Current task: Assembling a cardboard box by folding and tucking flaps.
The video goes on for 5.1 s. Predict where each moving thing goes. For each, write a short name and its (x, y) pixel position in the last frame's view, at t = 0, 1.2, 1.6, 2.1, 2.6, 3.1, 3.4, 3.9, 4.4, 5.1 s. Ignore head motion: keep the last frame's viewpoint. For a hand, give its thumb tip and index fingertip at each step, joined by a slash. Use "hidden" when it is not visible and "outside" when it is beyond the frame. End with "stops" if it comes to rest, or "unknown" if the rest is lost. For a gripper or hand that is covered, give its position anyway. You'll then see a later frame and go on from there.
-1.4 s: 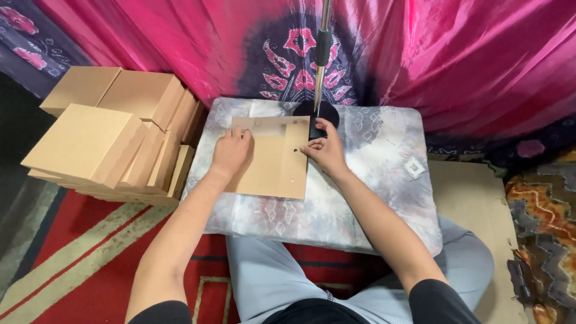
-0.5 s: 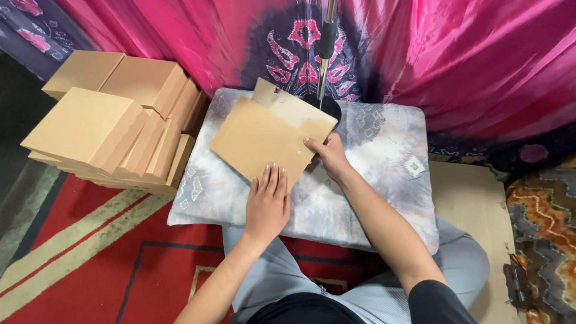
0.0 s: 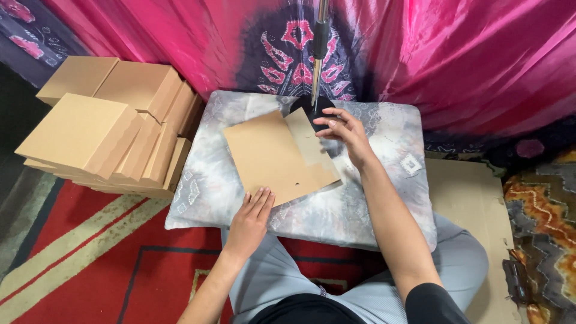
left hand: (261, 213)/(273, 195) (267, 166)/(250, 148) (257, 143)/(239, 131) (273, 200)/(258, 181) (262, 149)/(242, 138) (275, 188)/(252, 170) (283, 201)/(258, 183) (267, 151)/(244, 136) (282, 207)/(259, 193) (254, 138)/(235, 130)
right hand: (329, 122)/(324, 111) (275, 179)/(268, 160) (274, 170)/(275, 152) (274, 170)/(275, 152) (275, 170)/(275, 152) (278, 167)/(277, 151) stops

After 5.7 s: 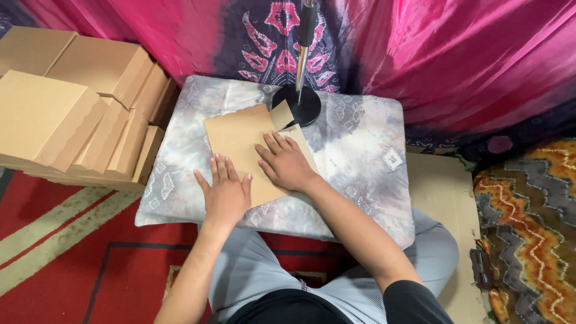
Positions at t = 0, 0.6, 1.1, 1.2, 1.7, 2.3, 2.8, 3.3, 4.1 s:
brown cardboard box blank: (256, 155) (256, 155) (256, 157) (256, 156) (254, 156) (254, 156) (254, 157) (253, 156) (236, 138)
left hand: (248, 175)/(226, 161) (252, 181)/(233, 166) (236, 131)/(217, 120) (237, 138)/(219, 127) (253, 201)/(233, 187) (254, 206)/(231, 192) (241, 202)/(228, 191) (229, 203)/(222, 191) (208, 185)/(194, 175)
right hand: (259, 163)/(256, 147) (259, 163)/(256, 147) (260, 162)/(257, 147) (260, 163)/(256, 146) (259, 163)/(255, 148) (258, 163)/(255, 148) (259, 164)/(255, 148) (258, 163)/(254, 149) (244, 186)/(233, 165)

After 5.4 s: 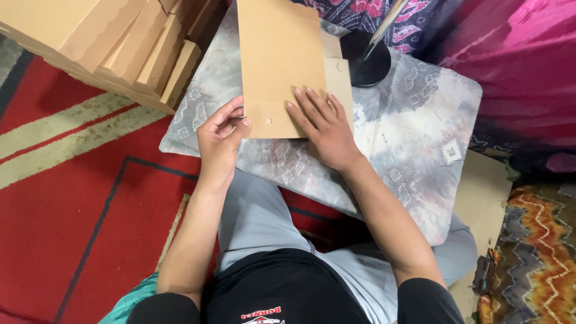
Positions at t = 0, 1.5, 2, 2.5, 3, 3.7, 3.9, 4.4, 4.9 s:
brown cardboard box blank: (290, 74) (304, 81) (305, 80) (305, 80) (308, 81) (308, 81) (308, 82) (306, 77) (292, 67)
left hand: (249, 122)/(240, 98) (281, 121)/(274, 100) (297, 71)/(270, 43) (299, 81)/(271, 54) (298, 113)/(275, 86) (296, 149)/(272, 122) (297, 157)/(270, 130) (280, 133)/(269, 115) (290, 144)/(290, 134)
right hand: (311, 127)/(286, 104) (334, 121)/(314, 111) (328, 138)/(307, 109) (306, 112)/(310, 87) (307, 112)/(311, 89) (307, 113)/(310, 90) (307, 113)/(310, 89) (313, 106)/(322, 72) (369, 92)/(370, 54)

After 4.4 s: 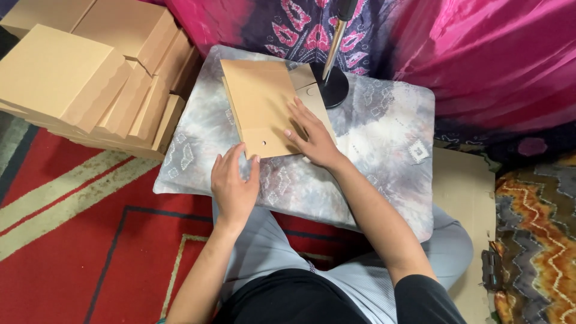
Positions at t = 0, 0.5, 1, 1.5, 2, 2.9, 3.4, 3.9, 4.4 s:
brown cardboard box blank: (271, 109) (256, 103) (270, 126) (259, 129) (261, 129) (260, 131) (263, 132) (271, 130) (311, 142)
left hand: (257, 159)/(245, 146) (265, 167)/(262, 158) (249, 176)/(284, 164) (270, 171)/(245, 141) (271, 169)/(245, 139) (278, 179)/(269, 184) (275, 180)/(272, 175) (289, 182)/(285, 172) (334, 185)/(331, 177)
right hand: (282, 132)/(285, 103) (324, 112)/(321, 82) (376, 121)/(353, 71) (349, 109)/(359, 76) (353, 112)/(358, 80) (347, 104)/(355, 88) (347, 101)/(359, 87) (365, 108)/(368, 80) (399, 104)/(399, 71)

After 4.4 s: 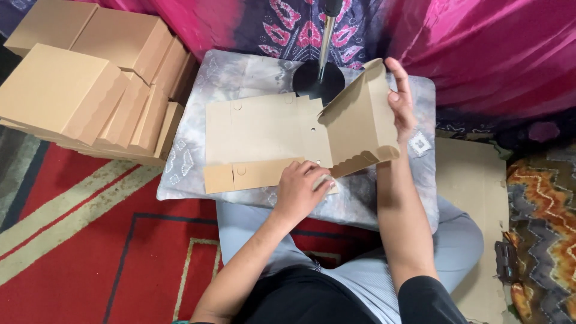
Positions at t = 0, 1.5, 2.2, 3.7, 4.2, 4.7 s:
brown cardboard box blank: (306, 140) (240, 143) (236, 147) (266, 148) (259, 127) (256, 123)
left hand: (332, 182)/(329, 174) (253, 178)/(220, 174) (212, 175)/(209, 168) (223, 135)/(222, 121) (211, 125)/(196, 111) (236, 148)/(217, 126)
right hand: (391, 96)/(390, 62) (273, 168)/(261, 151) (274, 189)/(263, 178) (283, 202)/(259, 183) (263, 195)/(243, 189) (271, 173)/(258, 158)

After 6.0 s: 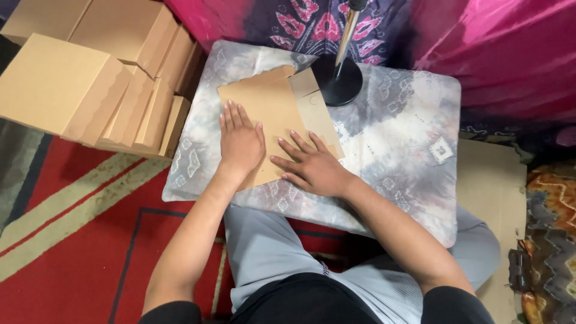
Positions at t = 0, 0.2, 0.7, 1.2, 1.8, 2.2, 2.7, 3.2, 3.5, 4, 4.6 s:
left hand: (259, 124)/(239, 109) (265, 151)/(246, 133) (271, 139)/(251, 116) (275, 95)/(251, 74) (278, 92)/(253, 74) (277, 92)/(253, 74) (276, 91)/(253, 73) (274, 91)/(253, 73) (274, 91)/(253, 73) (279, 108)/(266, 86) (278, 132)/(270, 107)
right hand: (283, 177)/(271, 160) (283, 177)/(271, 160) (287, 176)/(276, 162) (288, 176)/(276, 161) (288, 177)/(276, 160) (288, 176)/(275, 160) (288, 177)/(275, 160) (287, 177)/(275, 161) (287, 177)/(275, 161) (288, 175)/(276, 159) (292, 163)/(284, 154)

